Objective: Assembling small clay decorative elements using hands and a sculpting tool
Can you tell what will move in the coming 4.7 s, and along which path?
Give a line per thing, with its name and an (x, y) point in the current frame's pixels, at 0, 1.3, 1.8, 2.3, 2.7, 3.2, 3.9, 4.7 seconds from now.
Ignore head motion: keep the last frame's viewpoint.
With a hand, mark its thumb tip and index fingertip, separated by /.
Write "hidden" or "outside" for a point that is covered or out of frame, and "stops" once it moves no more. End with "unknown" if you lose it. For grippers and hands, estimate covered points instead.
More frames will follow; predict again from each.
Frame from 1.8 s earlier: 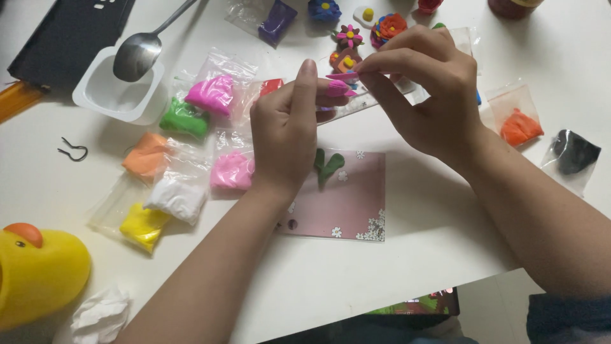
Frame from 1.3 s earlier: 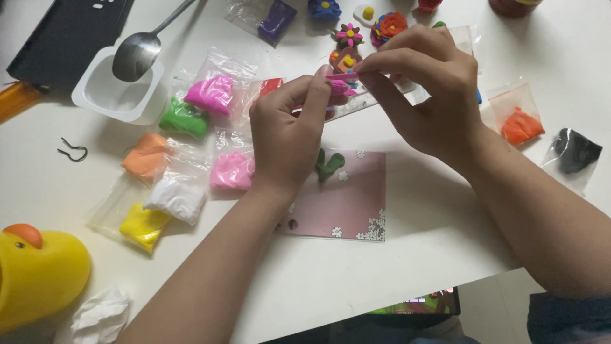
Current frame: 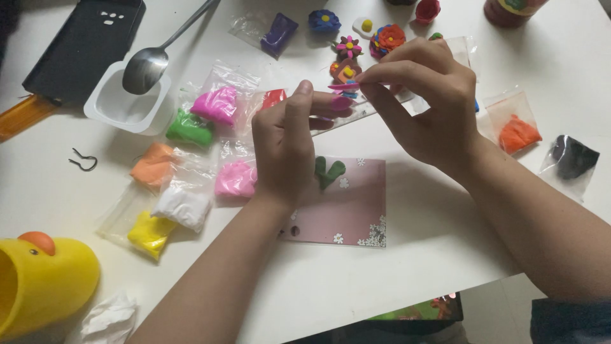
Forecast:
pink plastic sculpting knife: (349, 86) (363, 79) (364, 78) (364, 79) (362, 81) (364, 79) (396, 67) (390, 108)
small pink clay petal: (341, 102) (338, 98) (338, 97) (339, 97) (340, 97) (339, 100) (358, 92) (353, 95)
left hand: (302, 86)/(346, 102) (295, 87)/(342, 94) (288, 85)/(342, 93) (290, 85)/(344, 92) (288, 85)/(344, 96) (292, 86)/(341, 94) (307, 78)/(362, 81) (314, 83)/(348, 78)
right hand: (364, 78)/(362, 84) (361, 84)/(360, 88) (365, 82)/(363, 88) (360, 82)/(361, 87) (366, 79)/(367, 82) (363, 82)/(362, 88) (368, 83)/(364, 67) (350, 99)/(396, 109)

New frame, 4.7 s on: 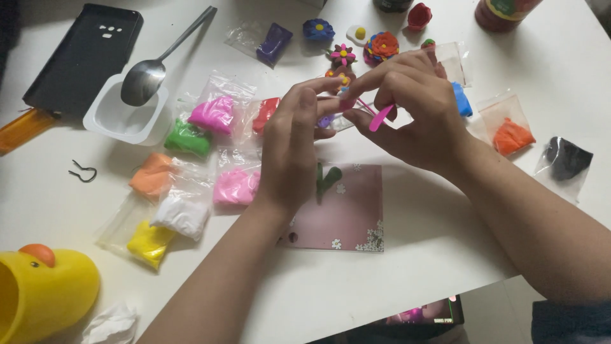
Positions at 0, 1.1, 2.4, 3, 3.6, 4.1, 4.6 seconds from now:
pink plastic sculpting knife: (383, 115) (383, 129) (377, 134) (377, 130) (377, 122) stops
left hand: (307, 93)/(342, 86) (282, 81)/(344, 81) (281, 82)/(347, 84) (279, 83)/(349, 85) (269, 81)/(349, 85) stops

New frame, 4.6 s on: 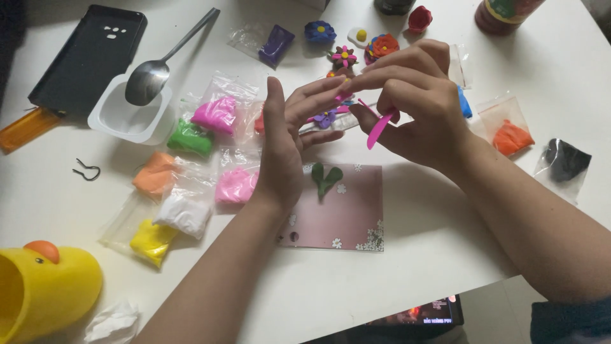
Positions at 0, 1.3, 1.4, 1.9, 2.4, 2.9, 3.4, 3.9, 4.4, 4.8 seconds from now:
pink plastic sculpting knife: (382, 124) (389, 123) (392, 121) (399, 129) (397, 131) (394, 131) (396, 133) (398, 131) (396, 125) (400, 125)
small pink clay petal: (343, 96) (347, 107) (348, 105) (347, 104) (350, 102) (350, 102) (353, 101) (355, 100) (353, 96) (350, 96)
left hand: (269, 82)/(349, 88) (286, 89)/(356, 101) (287, 89)/(353, 96) (276, 85)/(350, 84) (272, 83)/(355, 90) (265, 81)/(358, 91) (262, 82)/(362, 91) (262, 82)/(364, 91) (261, 84)/(360, 90) (260, 83)/(356, 86)
right hand: (347, 101)/(390, 119) (350, 106)/(387, 118) (353, 98)/(388, 115) (345, 103)/(393, 121) (344, 101)/(397, 120) (343, 100)/(393, 120) (350, 93)/(401, 121) (353, 98)/(402, 119) (347, 101)/(398, 114) (346, 99)/(404, 114)

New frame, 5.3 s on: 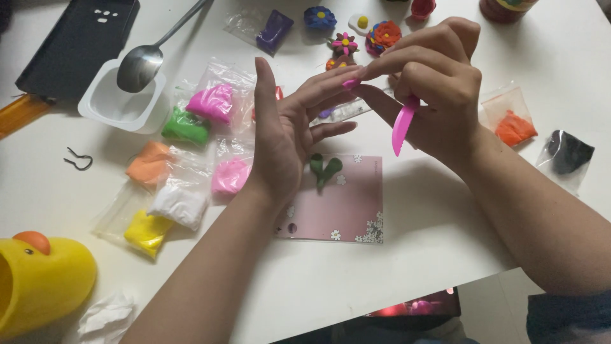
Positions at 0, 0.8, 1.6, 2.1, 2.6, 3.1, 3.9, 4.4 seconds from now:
pink plastic sculpting knife: (407, 116) (405, 110) (401, 105) (396, 102) (404, 102) (414, 111) (407, 108) (411, 119)
left hand: (256, 66)/(362, 72) (264, 67)/(362, 80) (271, 69)/(359, 81) (266, 65)/(362, 86) (256, 63)/(360, 79) (271, 68)/(361, 71) stops

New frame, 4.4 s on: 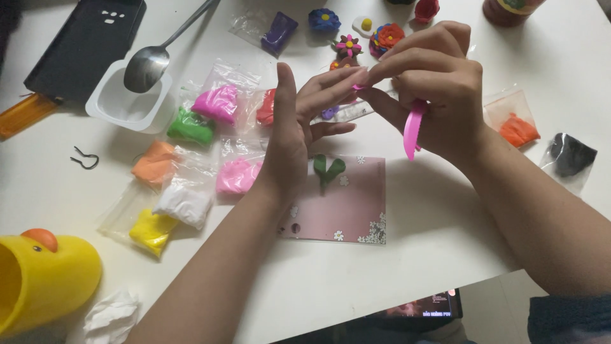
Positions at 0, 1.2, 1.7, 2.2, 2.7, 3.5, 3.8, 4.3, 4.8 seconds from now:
pink plastic sculpting knife: (414, 121) (412, 130) (411, 129) (405, 123) (395, 129) (368, 89) (360, 125) (351, 129) (351, 129)
small pink clay petal: (359, 87) (357, 87) (357, 86) (356, 90) (353, 90) (338, 87) (338, 84) (336, 82) (334, 88)
green clay stem with leaves: (327, 171) (327, 171) (327, 171) (327, 171) (327, 171) (327, 171) (327, 171) (338, 167) (350, 92)
left hand: (280, 71)/(365, 73) (265, 68)/(365, 75) (261, 67)/(365, 71) (318, 70)/(353, 61) (340, 85)/(341, 62) (330, 85)/(321, 66) (329, 81)/(320, 67) (326, 81)/(313, 60) (323, 85)/(313, 67)
right hand: (352, 80)/(412, 112) (356, 85)/(406, 118) (355, 83)/(406, 116) (353, 81)/(408, 111) (348, 93)/(400, 115) (379, 71)/(398, 95) (346, 119)/(355, 112) (335, 176)/(326, 173) (355, 107)/(356, 93)

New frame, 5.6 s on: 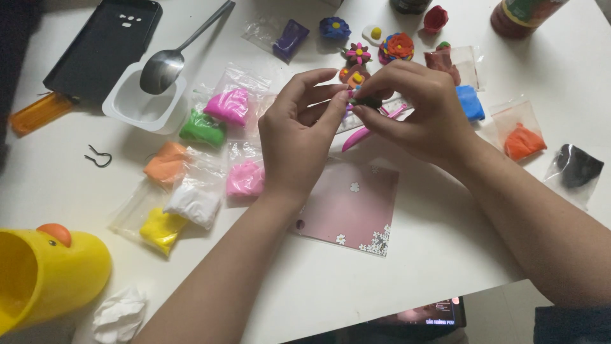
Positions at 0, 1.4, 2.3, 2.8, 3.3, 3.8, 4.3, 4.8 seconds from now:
small pink clay petal: (347, 96) (356, 93) (364, 94) (368, 97) (363, 99) (354, 97) (350, 102) (347, 107)
green clay stem with leaves: (368, 100) (373, 89) (378, 91) (381, 91) (377, 88) (367, 86) (363, 98) (359, 90)
left hand: (345, 98)/(337, 76) (337, 88)/(336, 58) (370, 106)/(360, 73) (375, 104)/(367, 80) (377, 108)/(356, 66) (361, 102)/(351, 74) (350, 107)/(351, 89) (340, 93)/(340, 87)
right hand: (353, 104)/(357, 98) (360, 102)/(361, 84) (368, 110)/(373, 78) (373, 108)/(373, 80) (380, 98)/(381, 73) (373, 87)/(374, 81) (367, 90)/(358, 89) (371, 86)/(365, 79)

